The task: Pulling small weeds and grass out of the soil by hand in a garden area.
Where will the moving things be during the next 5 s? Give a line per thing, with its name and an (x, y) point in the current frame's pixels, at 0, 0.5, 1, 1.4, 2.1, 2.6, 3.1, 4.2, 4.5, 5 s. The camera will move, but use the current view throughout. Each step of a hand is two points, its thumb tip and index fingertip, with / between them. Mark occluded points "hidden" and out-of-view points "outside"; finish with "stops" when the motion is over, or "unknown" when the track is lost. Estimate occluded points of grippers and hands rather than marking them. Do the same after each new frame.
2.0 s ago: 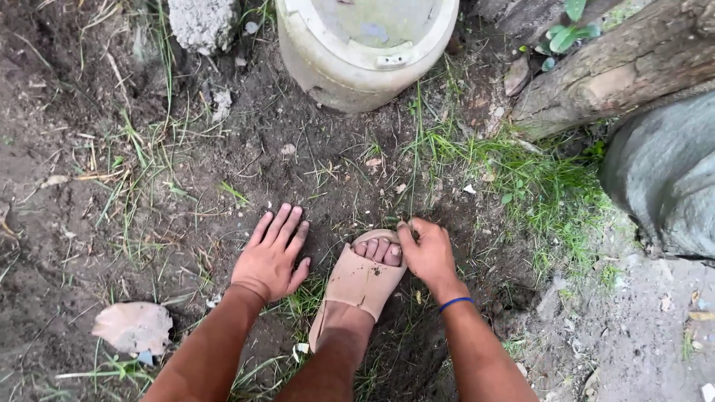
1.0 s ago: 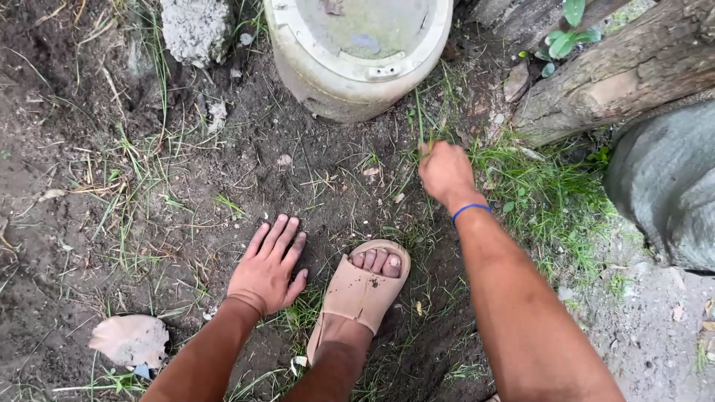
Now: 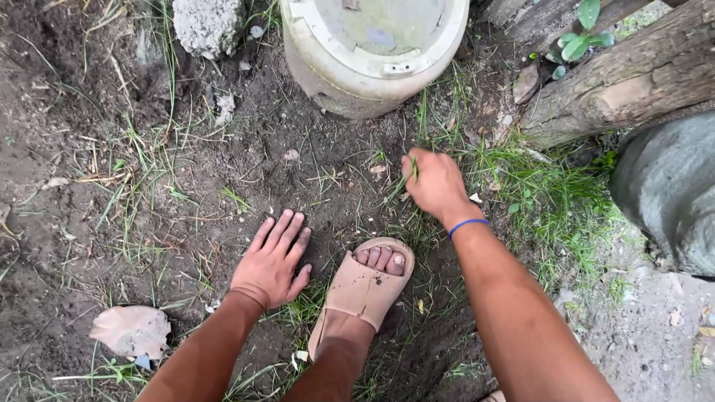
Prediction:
small dark green weed tuft: hidden hidden hidden hidden (353, 165) (354, 160) (335, 163) hidden hidden hidden
left hand: (311, 267)/(309, 229) (337, 255)/(339, 225) (388, 164)/(383, 179) (373, 151)/(367, 165) (335, 181)/(336, 157) (344, 159)/(345, 163) (330, 177)/(325, 164) (407, 188)/(391, 196) (397, 205)/(387, 214) (449, 153)/(442, 160)
right hand: (402, 164)/(411, 183) (510, 380)/(516, 322) (490, 374)/(493, 309) (468, 378)/(471, 320) outside/(476, 355) outside/(486, 362) outside/(491, 363) outside/(469, 377) outside/(470, 374) outside/(465, 376)

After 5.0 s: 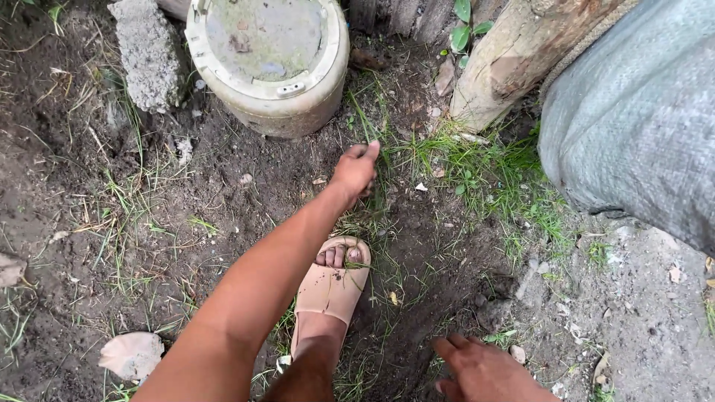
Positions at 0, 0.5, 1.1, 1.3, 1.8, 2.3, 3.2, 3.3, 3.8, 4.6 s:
left hand: (375, 145)/(376, 153) (352, 139)/(354, 128) (352, 115)/(360, 130) (355, 94)/(372, 107) (351, 129)/(361, 127) (359, 144)/(359, 89) (326, 235)/(322, 234) (310, 256)/(311, 249) (363, 232)/(398, 196) (374, 198)/(363, 195)
right hand: (436, 384)/(431, 346) (437, 385)/(432, 347) (439, 389)/(436, 346) (431, 396)/(439, 350) (436, 389)/(433, 351) (437, 398)/(436, 348) (432, 370)/(447, 344) (440, 370)/(447, 342) (446, 373)/(444, 340) (448, 376)/(446, 343)

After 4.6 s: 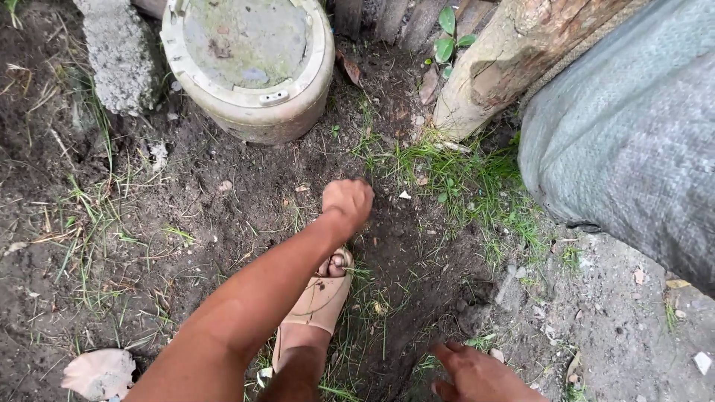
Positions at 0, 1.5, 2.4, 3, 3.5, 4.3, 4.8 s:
left hand: (358, 206)/(348, 202) (362, 168)/(358, 182) (377, 196)/(361, 208) (374, 199)/(350, 207) (373, 198)/(363, 206) (371, 162)/(358, 177) (359, 190)/(350, 180)
right hand: (431, 386)/(429, 352) (438, 391)/(435, 362) (436, 389)/(432, 358) (435, 390)/(431, 356) (435, 389)/(433, 353) (441, 386)/(438, 360) (441, 398)/(439, 361)

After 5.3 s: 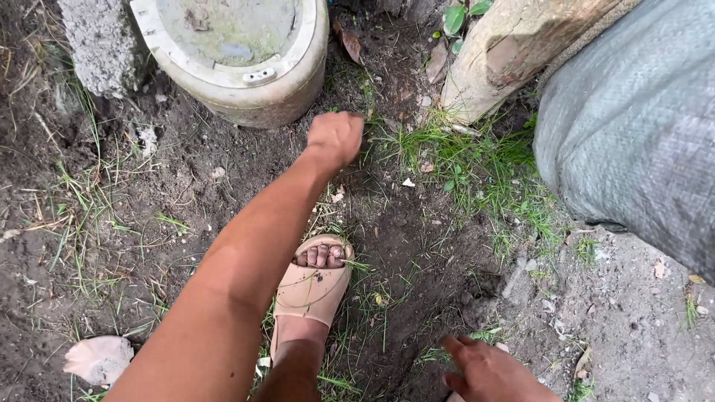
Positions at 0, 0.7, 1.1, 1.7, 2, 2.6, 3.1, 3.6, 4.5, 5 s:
large green grass clump: (411, 144) (411, 144) (411, 144) (411, 144) (411, 144) (411, 144) (411, 144) (411, 144) (417, 145) (440, 131)
left hand: (357, 116)/(351, 149) (341, 147)/(354, 127) (358, 119)/(352, 134) (354, 148)/(359, 128) (374, 133)/(380, 124) (362, 144)/(350, 155) (372, 119)/(361, 139) (407, 166)/(374, 160) (402, 171)/(377, 162) (420, 136)/(404, 146)
right hand: (442, 379)/(440, 348) (441, 390)/(443, 365) (447, 377)/(445, 347) (429, 380)/(432, 318) (407, 329)/(418, 255) (413, 327)/(410, 286) (420, 339)/(417, 313) (426, 335)/(423, 309) (439, 319)/(435, 296) (446, 317)/(440, 295)

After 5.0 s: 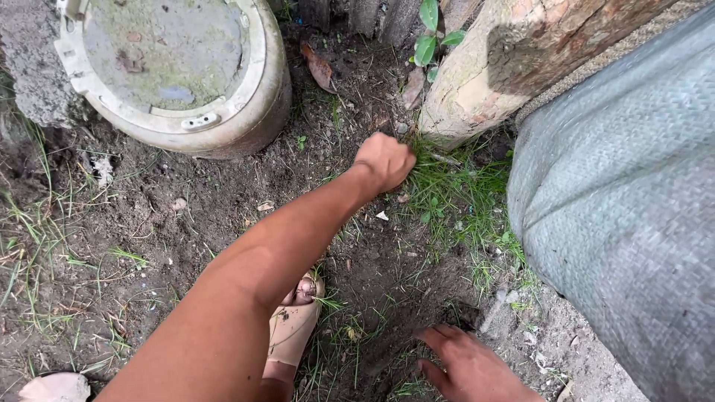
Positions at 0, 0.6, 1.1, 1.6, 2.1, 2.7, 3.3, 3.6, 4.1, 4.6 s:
large green grass clump: (418, 160) (385, 243) (373, 297) stops
small leafy weed tuft: hidden hidden hidden hidden hidden hidden (430, 188) (432, 196) (441, 203) (441, 207)
left hand: (396, 165)/(380, 175) (358, 245)/(342, 255) (371, 234)/(391, 214) (398, 167)/(390, 181) (400, 174)/(382, 185) (243, 289)/(246, 296) (241, 364)/(247, 367) (243, 393)/(244, 365) outside/(242, 361) (326, 342)/(334, 314)
right hand: (415, 364)/(412, 337) (385, 394)/(383, 362) (380, 401)/(382, 367) outside/(400, 378) outside/(402, 378) (413, 337)/(409, 320) (413, 208)/(413, 204) (418, 228)/(406, 211) (424, 227)/(441, 226) (433, 213)/(431, 231)

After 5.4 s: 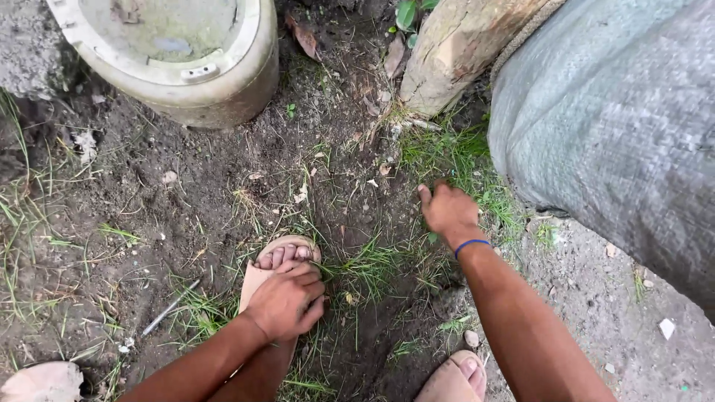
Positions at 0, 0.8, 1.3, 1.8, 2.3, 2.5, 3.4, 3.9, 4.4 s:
left hand: (323, 304)/(320, 299) (317, 295)/(323, 262) (315, 291)/(323, 264) stops
right hand: (419, 187)/(435, 208) (415, 235)/(434, 246) (424, 216)/(427, 224) (444, 223)/(454, 237) (383, 225)/(388, 211) (382, 222)/(388, 217) (385, 222)/(393, 223) (371, 276)/(382, 278) (399, 231)/(411, 203)

